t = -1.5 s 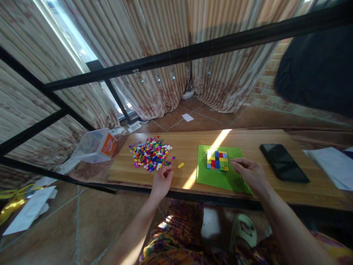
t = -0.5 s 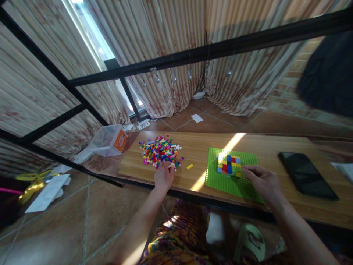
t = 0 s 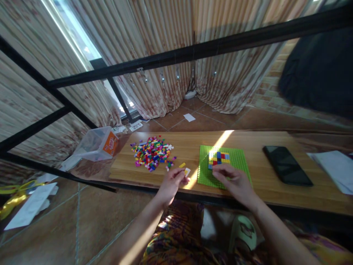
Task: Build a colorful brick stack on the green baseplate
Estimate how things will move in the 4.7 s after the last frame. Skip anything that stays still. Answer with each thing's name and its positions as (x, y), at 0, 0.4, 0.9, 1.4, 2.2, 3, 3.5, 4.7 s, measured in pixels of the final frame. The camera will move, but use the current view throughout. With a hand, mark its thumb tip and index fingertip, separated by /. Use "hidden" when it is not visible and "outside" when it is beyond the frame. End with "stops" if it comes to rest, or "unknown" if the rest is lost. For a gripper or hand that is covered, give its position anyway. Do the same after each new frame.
long white brick: (187, 172) (202, 179) (200, 184) (200, 186) (198, 179) (200, 181) (201, 183) (212, 166)
small red brick: hidden hidden (196, 188) (195, 184) (192, 179) (195, 184) (197, 188) hidden
left hand: (187, 171)/(187, 172) (204, 176)/(205, 179) (203, 177)/(202, 184) (201, 177)/(199, 185) (196, 171)/(196, 176) (201, 173)/(201, 181) (204, 175)/(201, 185) (188, 162)/(191, 159)
right hand: (215, 174)/(213, 171) (205, 178)/(202, 178) (201, 183)/(198, 180) (201, 185)/(199, 181) (201, 179)/(202, 179) (202, 178)/(200, 177) (203, 183)/(201, 184) (216, 167)/(214, 166)

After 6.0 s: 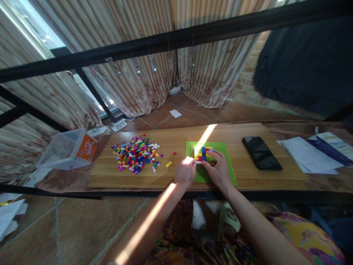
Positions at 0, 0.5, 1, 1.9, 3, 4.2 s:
left hand: (196, 163)/(197, 167) (194, 165)/(197, 166) (157, 168)/(159, 164) (155, 155)/(158, 155) (196, 160)/(194, 162) (199, 161)/(195, 160)
right hand: (203, 161)/(206, 153) (203, 161)/(206, 154) (210, 159)/(212, 154) (213, 156)/(213, 152) (219, 153)/(218, 149) (212, 156)/(211, 153)

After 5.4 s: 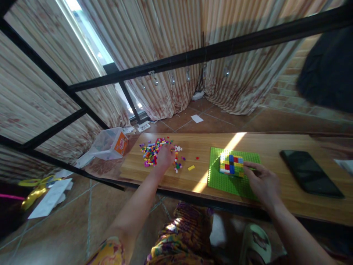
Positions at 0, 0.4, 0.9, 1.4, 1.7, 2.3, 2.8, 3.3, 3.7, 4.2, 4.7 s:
long yellow brick: (191, 168) (192, 168) (218, 179) (241, 178) (240, 174) stops
left hand: (173, 152)/(175, 150) (191, 171)/(191, 170) (215, 182)/(217, 184) (224, 180)/(228, 177) (225, 179)/(230, 171) (229, 183)/(238, 172) (228, 186)/(236, 171) (176, 176)/(176, 171) (176, 172)/(175, 168) (177, 169)/(178, 168) (202, 181)/(205, 178)
right hand: (245, 166)/(244, 165) (248, 164)/(245, 163) (230, 177)/(225, 177) (243, 181)/(239, 177) (247, 175)/(242, 175) (242, 173)/(238, 173) (246, 173)/(244, 170) (259, 170)/(257, 168) (255, 170)/(254, 168) (253, 169)/(252, 168) (229, 178)/(225, 173)

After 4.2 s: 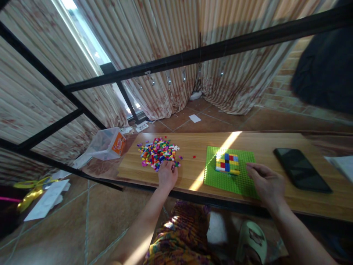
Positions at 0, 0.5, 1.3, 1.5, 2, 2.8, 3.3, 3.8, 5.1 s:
small green brick: hidden (202, 175) (206, 179) (197, 179) (192, 175) hidden hidden hidden hidden
small blue brick: hidden (202, 171) (209, 177) hidden hidden hidden hidden hidden hidden
left hand: (174, 168)/(175, 167) (198, 179)/(201, 176) (209, 182)/(207, 181) (201, 180)/(199, 179) (195, 177)/(194, 175) (219, 181)/(222, 167) (225, 183)/(229, 167) (228, 181)/(236, 169) (219, 183)/(216, 164)
right hand: (248, 167)/(247, 166) (223, 175)/(220, 170) (211, 174)/(209, 178) (203, 172)/(202, 172) (199, 174)/(196, 174) (244, 168)/(240, 169) (239, 168)/(235, 169) (239, 168)/(238, 168) (243, 163)/(234, 151)

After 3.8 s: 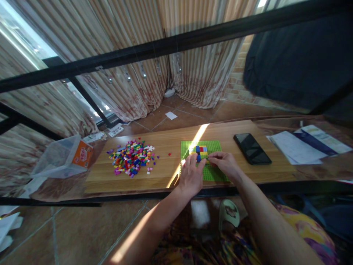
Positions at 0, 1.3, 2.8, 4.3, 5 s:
green baseplate with brick stack: (202, 160) (202, 160) (197, 166) stops
left hand: (200, 173)/(206, 160) (194, 176)/(188, 158) (172, 162)/(171, 152) (192, 150)/(193, 151) (192, 151)/(190, 155)
right hand: (208, 158)/(208, 159) (211, 153)/(203, 143) (197, 157)/(199, 148) (201, 153)/(200, 149) (202, 153)/(199, 149)

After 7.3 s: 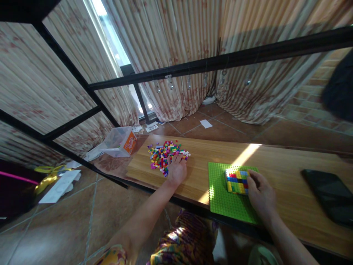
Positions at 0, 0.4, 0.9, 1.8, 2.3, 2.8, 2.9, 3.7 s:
left hand: (185, 164)/(187, 164) (164, 153)/(166, 150) (158, 148)/(160, 148) (223, 169)/(222, 176) (235, 167)/(232, 173) (234, 169)/(227, 175) (234, 169)/(225, 174) (233, 168)/(231, 174)
right hand: (249, 178)/(247, 171) (249, 178)/(248, 172) (249, 179)/(249, 173) (252, 174)/(248, 168) (244, 169)/(237, 169) stops

